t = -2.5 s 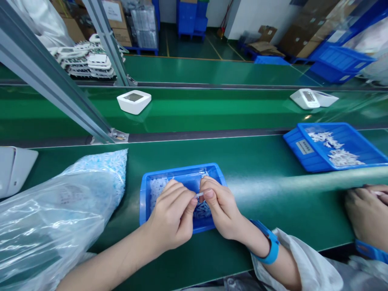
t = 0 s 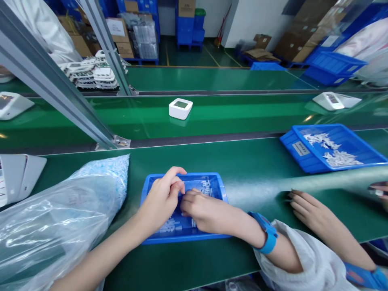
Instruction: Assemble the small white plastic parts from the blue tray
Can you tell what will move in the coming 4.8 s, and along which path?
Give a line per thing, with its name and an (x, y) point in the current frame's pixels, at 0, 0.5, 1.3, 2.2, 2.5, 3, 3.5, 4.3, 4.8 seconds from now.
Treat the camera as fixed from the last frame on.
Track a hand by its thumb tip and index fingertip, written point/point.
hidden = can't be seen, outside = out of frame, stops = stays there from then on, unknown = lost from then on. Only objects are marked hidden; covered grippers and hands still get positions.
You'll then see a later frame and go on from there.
small white plastic part: hidden (198, 190) (197, 198) (195, 198) (195, 197) (195, 194) (196, 195) (172, 186) (171, 185)
left hand: (179, 182)/(187, 180) (197, 189)/(194, 204) (190, 192)/(188, 210) (189, 198)/(190, 214) (192, 192)/(187, 210) (189, 187)/(186, 205) (190, 193)/(189, 208) (164, 183)/(171, 198) (162, 181)/(170, 197)
right hand: (190, 210)/(184, 217) (197, 182)/(201, 198) (199, 192)/(201, 208) (199, 198)/(199, 211) (198, 197)/(202, 212) (195, 197)/(194, 201) (199, 201)/(193, 186) (226, 162)/(181, 180) (219, 162)/(185, 183)

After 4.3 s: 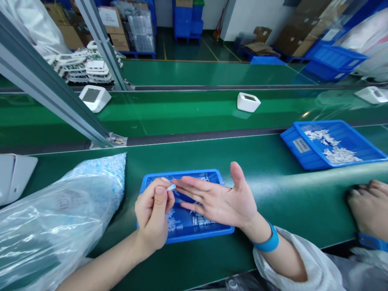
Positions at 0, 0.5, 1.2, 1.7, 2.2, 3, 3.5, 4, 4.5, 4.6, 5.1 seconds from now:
small white plastic part: (171, 188) (170, 187) (170, 187) (165, 183) (167, 184) (195, 195) (199, 199) (197, 205) (191, 202) (191, 203) (189, 196)
left hand: (162, 185)/(170, 200) (160, 183)/(170, 199) (160, 184)/(169, 199) (157, 181)/(168, 195) (160, 182)/(169, 195) (189, 192)/(190, 207) (192, 199)/(197, 208) (190, 204)/(199, 217) (187, 200)/(192, 210) (186, 202)/(192, 212) (184, 195)/(190, 208)
right hand: (228, 161)/(180, 181) (220, 161)/(184, 184) (215, 164)/(188, 180) (222, 161)/(187, 169) (204, 186)/(209, 196) (197, 196)/(195, 197) (205, 198)/(207, 209) (207, 208)/(204, 219) (197, 202)/(197, 212) (196, 203)/(196, 215) (194, 194)/(195, 201)

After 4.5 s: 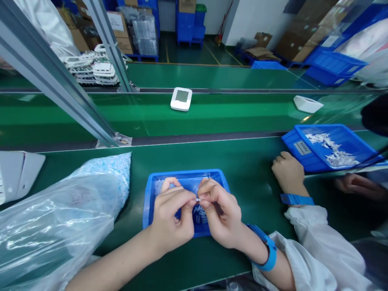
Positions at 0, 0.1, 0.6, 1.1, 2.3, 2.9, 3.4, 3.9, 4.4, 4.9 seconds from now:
small white plastic part: (198, 200) (197, 200) (195, 194) (199, 191) (200, 196) (201, 194) (203, 200) (205, 204) (202, 206) (202, 196)
left hand: (193, 198)/(199, 207) (193, 200)/(198, 209) (191, 193)/(196, 205) (193, 191)/(198, 194) (193, 196)/(197, 198) (196, 194)/(200, 197) (197, 196)/(202, 208) (198, 202)/(207, 210) (196, 203)/(205, 215) (196, 197)/(203, 200)
right hand: (203, 200)/(204, 210) (202, 201)/(203, 212) (200, 192)/(202, 199) (202, 191)/(201, 193) (206, 197)/(210, 202) (205, 190)/(205, 195) (205, 194)/(207, 202) (211, 204)/(214, 214) (208, 211)/(213, 221) (207, 188)/(207, 203)

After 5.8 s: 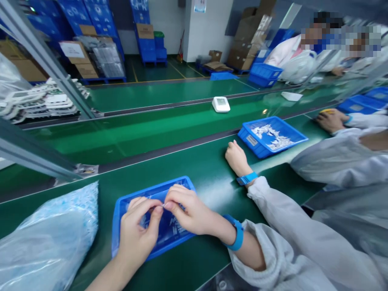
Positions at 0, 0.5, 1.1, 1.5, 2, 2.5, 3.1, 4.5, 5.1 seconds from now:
small white plastic part: (164, 205) (167, 212) (164, 210) (210, 156) hidden hidden hidden hidden hidden
small white plastic part: hidden hidden hidden hidden hidden hidden (164, 206) (164, 198) (165, 202)
left hand: (161, 205)/(163, 208) (163, 209)/(167, 218) (163, 211)/(163, 216) (164, 206)/(165, 202) (155, 211)/(166, 206) (148, 208)/(158, 203) (160, 205)/(162, 210) (162, 195)/(163, 205) (165, 198)/(164, 215)
right hand: (166, 202)/(170, 213) (166, 207)/(174, 216) (161, 217)/(165, 213) (212, 153)/(208, 153) (192, 166)/(187, 164) (207, 165)/(200, 175) (176, 189)/(173, 191) (164, 193)/(170, 197) (166, 196)/(174, 200)

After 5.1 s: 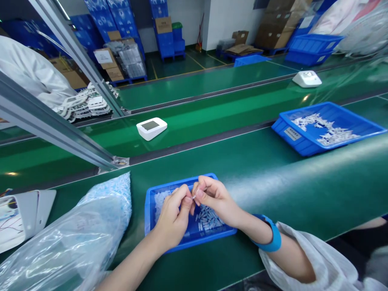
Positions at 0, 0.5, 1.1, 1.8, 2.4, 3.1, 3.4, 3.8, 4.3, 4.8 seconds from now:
small white plastic part: (193, 197) (192, 198) (195, 197) (193, 197) (195, 197) (191, 205) (197, 204) (201, 206) (192, 203) (195, 201)
left hand: (193, 194)/(191, 210) (188, 197)/(189, 211) (191, 199)/(191, 215) (189, 198)/(191, 215) (190, 198)/(191, 209) (191, 206)/(190, 222) (194, 208)/(195, 214) (196, 211)/(199, 216) (189, 204)/(193, 217) (191, 206)/(196, 210)
right hand: (195, 192)/(202, 197) (195, 199)/(199, 210) (198, 193)/(204, 201) (194, 193)/(201, 201) (199, 195)/(197, 204) (191, 201)/(202, 216) (201, 193)/(205, 213) (204, 202)/(205, 215) (195, 200)/(203, 215) (200, 199)/(199, 209)

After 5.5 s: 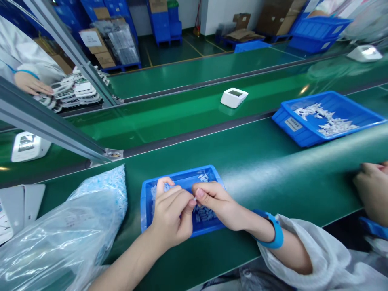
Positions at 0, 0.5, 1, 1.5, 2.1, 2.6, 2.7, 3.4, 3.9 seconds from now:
small white plastic part: (195, 199) (197, 200) (195, 201) (196, 194) (193, 196) (270, 166) (288, 159) (288, 159) hidden
left hand: (191, 198)/(194, 209) (191, 202)/(196, 212) (189, 202)/(191, 218) (195, 194)/(193, 217) (189, 196)/(193, 210) (179, 179)/(183, 173) (178, 183)/(183, 174) (169, 199)/(180, 200) (180, 190)/(186, 192)
right hand: (194, 189)/(205, 205) (201, 194)/(205, 209) (193, 193)/(204, 211) (196, 184)/(200, 209) (189, 189)/(200, 208) (246, 149)/(246, 148) (237, 146)/(235, 145) (204, 189)/(202, 196) (195, 187)/(195, 191)

